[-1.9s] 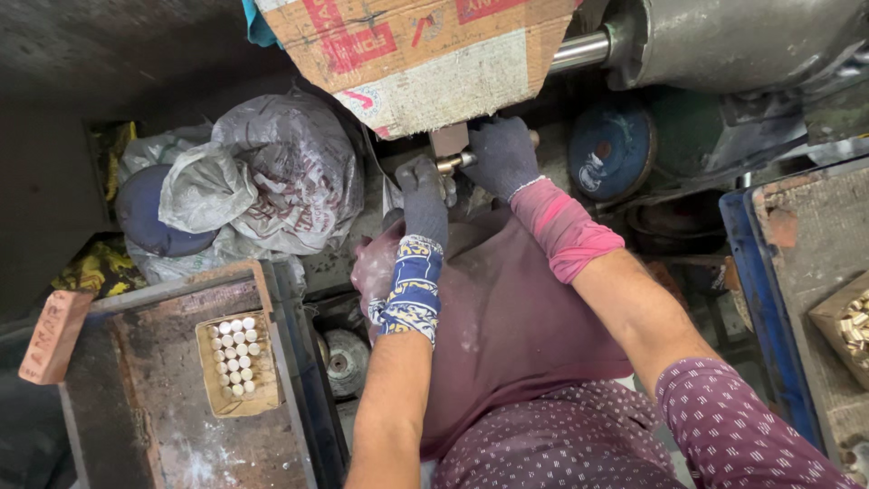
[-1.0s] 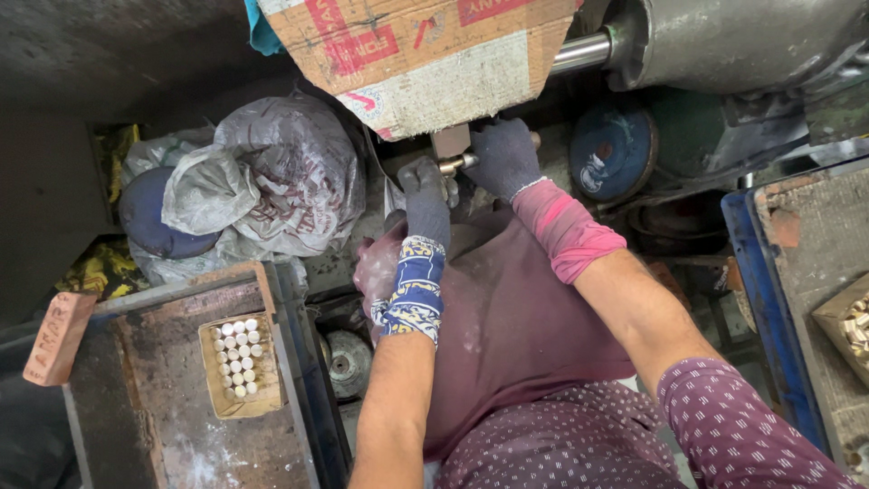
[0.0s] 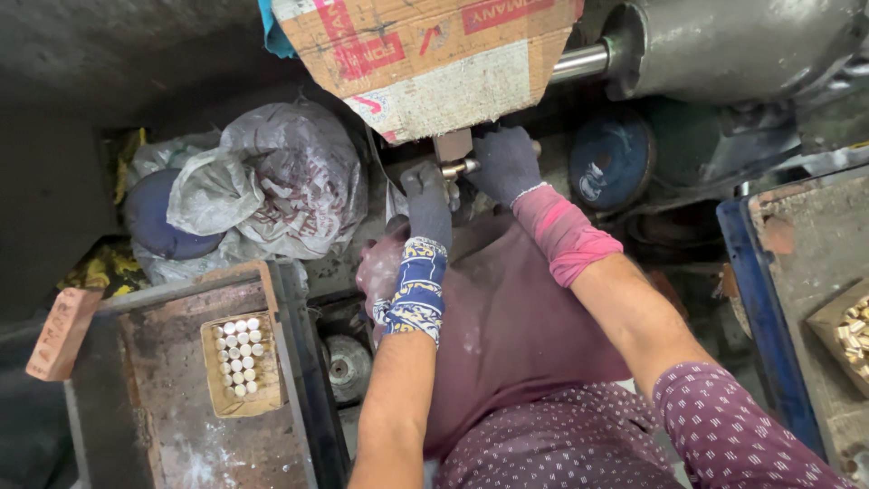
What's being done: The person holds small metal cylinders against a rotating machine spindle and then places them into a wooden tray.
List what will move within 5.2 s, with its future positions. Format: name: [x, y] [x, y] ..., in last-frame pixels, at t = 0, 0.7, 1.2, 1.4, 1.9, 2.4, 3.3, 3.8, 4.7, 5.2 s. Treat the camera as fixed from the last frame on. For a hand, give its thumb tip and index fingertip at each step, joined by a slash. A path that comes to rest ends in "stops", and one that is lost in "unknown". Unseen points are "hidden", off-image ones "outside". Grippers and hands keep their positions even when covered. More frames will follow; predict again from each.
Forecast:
wooden-handled holding tool with brass tip: [494, 159] [511, 276] [507, 335] [504, 340] [505, 340] [511, 343] [514, 343] stops
small brass cylinder: [449, 170] [480, 242] [477, 272] [480, 275] [484, 276] [489, 274] [493, 276] [503, 270] stops
small dirty rag pad: hidden [436, 246] [454, 279] [457, 278] [461, 278] hidden hidden hidden hidden hidden
left hand: [431, 164]/[434, 164] [457, 260]/[444, 217] [466, 292]/[470, 258] [479, 295]/[485, 253] [481, 295]/[489, 255] [484, 292]/[499, 253] [490, 292]/[504, 254] [496, 294]/[505, 255] [502, 297]/[497, 261] [499, 301]/[503, 256]
right hand: [467, 170]/[478, 161] [499, 283]/[491, 272] [489, 338]/[487, 322] [484, 341]/[484, 323] [486, 341]/[486, 322] [488, 339]/[488, 306] [488, 341]/[497, 311] [496, 333]/[500, 304] stops

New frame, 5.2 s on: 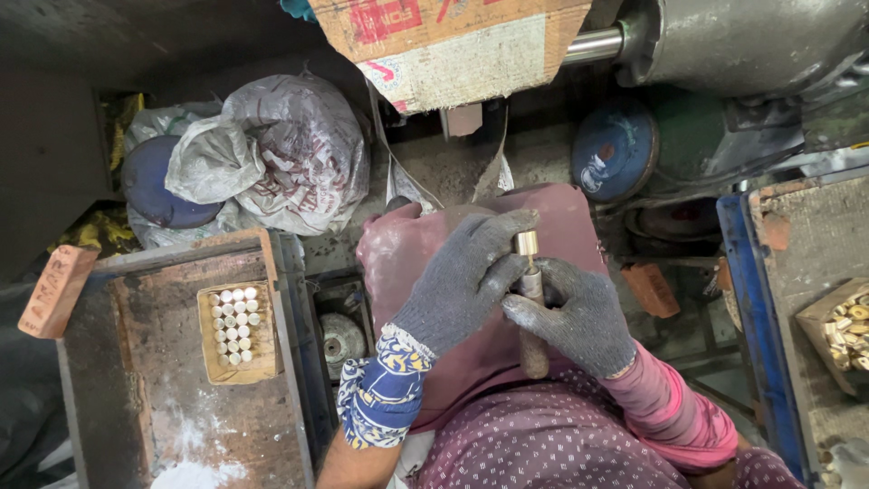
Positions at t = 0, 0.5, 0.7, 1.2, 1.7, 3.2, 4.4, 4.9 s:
wooden-handled holding tool with brass tip: [531, 314] [532, 313] [531, 313] [533, 312] [485, 200] [507, 296] hidden hidden
small brass cylinder: [525, 243] [528, 246] [527, 245] [525, 242] [451, 151] [492, 239] hidden hidden
left hand: [517, 271]/[523, 226] [519, 266]/[526, 223] [520, 268]/[527, 225] [517, 264]/[525, 219] [452, 159]/[451, 152] [481, 264]/[487, 224] [453, 289]/[447, 261] [436, 290]/[428, 255]
right hand: [513, 306]/[517, 271] [516, 306]/[515, 275] [516, 306]/[513, 278] [513, 303]/[499, 292] [461, 171]/[461, 191] [485, 290]/[478, 275] unknown

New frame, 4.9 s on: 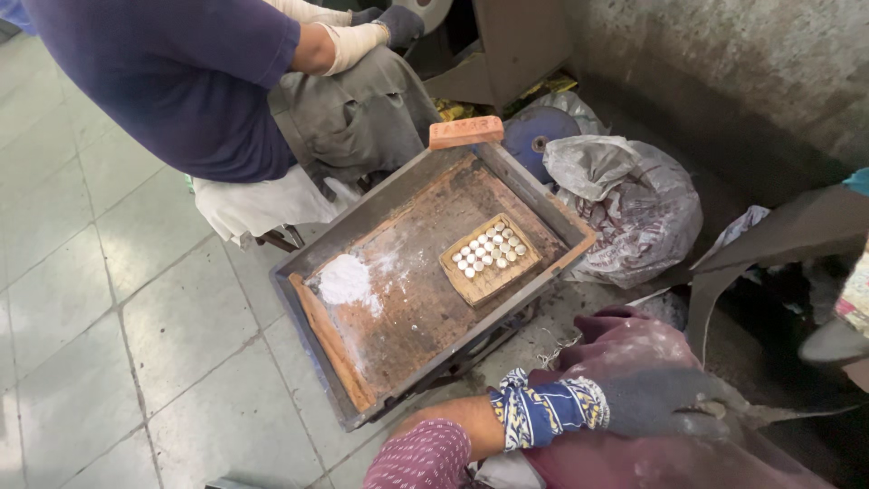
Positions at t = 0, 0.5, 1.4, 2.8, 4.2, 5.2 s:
wooden-handled holding tool with brass tip: hidden hidden outside [815, 411] [805, 398] [800, 400]
small brass cylinder: hidden hidden [828, 482] [775, 365] [757, 358] [764, 361]
small dirty rag pad: [706, 407] [693, 383] [673, 346] hidden hidden hidden
left hand: [721, 434]/[738, 408] [683, 391]/[703, 358] [682, 359]/[694, 339] [777, 346]/[768, 354] [737, 335]/[735, 349] [765, 344]/[758, 340]

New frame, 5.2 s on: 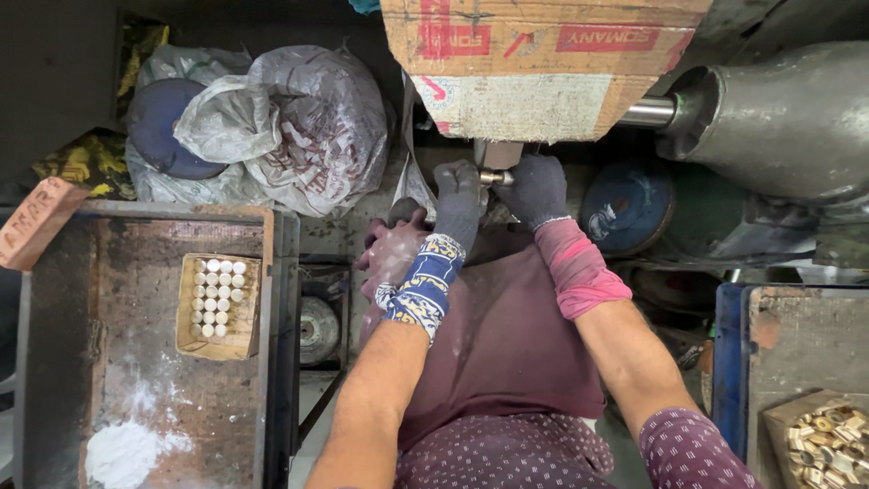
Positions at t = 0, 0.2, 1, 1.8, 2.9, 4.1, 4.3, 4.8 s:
wooden-handled holding tool with brass tip: [527, 179] [527, 181] [528, 181] [528, 182] [448, 325] [357, 336] [361, 334] [354, 338]
small brass cylinder: [486, 177] [487, 178] [488, 178] [486, 178] [411, 278] [208, 321] [220, 316] [245, 307]
left hand: [472, 169]/[469, 167] [471, 169]/[470, 169] [474, 173]/[471, 169] [472, 172]/[468, 170] [400, 293]/[404, 260] [221, 312]/[212, 303] [241, 315]/[229, 308] [245, 313]/[237, 306]
right hand: [493, 186]/[515, 183] [491, 183]/[512, 180] [488, 186]/[507, 179] [487, 187]/[509, 181] [418, 336]/[444, 320] [323, 345]/[334, 335] [329, 343]/[339, 335] [325, 347]/[328, 338]

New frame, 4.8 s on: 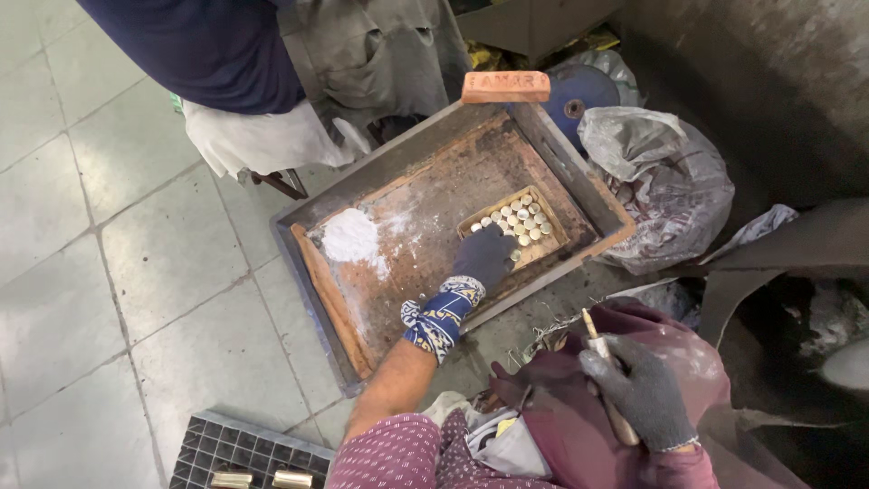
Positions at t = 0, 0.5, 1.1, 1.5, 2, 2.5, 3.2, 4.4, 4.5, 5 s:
wooden-handled holding tool with brass tip: [610, 379] [607, 376] [603, 369] [603, 364] [601, 360] [601, 360] [604, 367] outside outside outside
small dirty rag pad: hidden hidden hidden hidden hidden hidden hidden [693, 328] [730, 379] [725, 447]
left hand: [512, 257]/[510, 247] [515, 257]/[512, 246] [513, 258]/[514, 244] [514, 255]/[515, 242] [509, 250]/[513, 239] [516, 256]/[518, 242] [517, 251]/[524, 235] [712, 350]/[728, 331] [741, 405]/[757, 392] [725, 470]/[746, 457]
right hand: [586, 358]/[581, 351] [585, 354]/[582, 351] [583, 349]/[582, 339] [583, 348]/[585, 344] [582, 343]/[584, 343] [582, 345]/[583, 338] [586, 348]/[588, 337] [747, 482]/[758, 454] [739, 488]/[758, 472] outside

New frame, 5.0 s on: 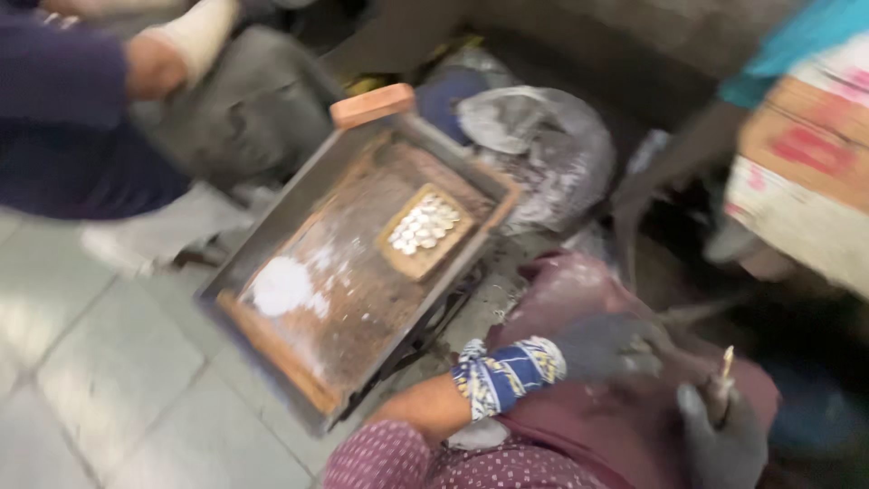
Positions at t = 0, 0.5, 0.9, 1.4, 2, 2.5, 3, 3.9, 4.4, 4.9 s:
wooden-handled holding tool with brass tip: [717, 398] [832, 487] outside outside outside outside [744, 392] [733, 427] [677, 442] [695, 430]
small brass cylinder: hidden hidden hidden hidden hidden [799, 473] [717, 379] [650, 342] [629, 371] [664, 377]
small dirty rag pad: [641, 350] [604, 327] [603, 322] [635, 319] [650, 332] [692, 379] [628, 339] [629, 339] [619, 368] [639, 354]
left hand: [647, 370]/[660, 351] [610, 337]/[614, 319] [613, 337]/[617, 316] [640, 337]/[645, 315] [658, 341]/[670, 326] [683, 389]/[705, 377] [632, 357]/[652, 344] [645, 358]/[656, 327] [640, 394]/[659, 375] [637, 372]/[655, 361]
right hand: [685, 394]/[706, 389] [795, 477]/[800, 470] outside outside outside outside/[817, 480] [729, 402]/[721, 373] [715, 439]/[726, 415] [657, 451]/[664, 421] [677, 441]/[686, 407]

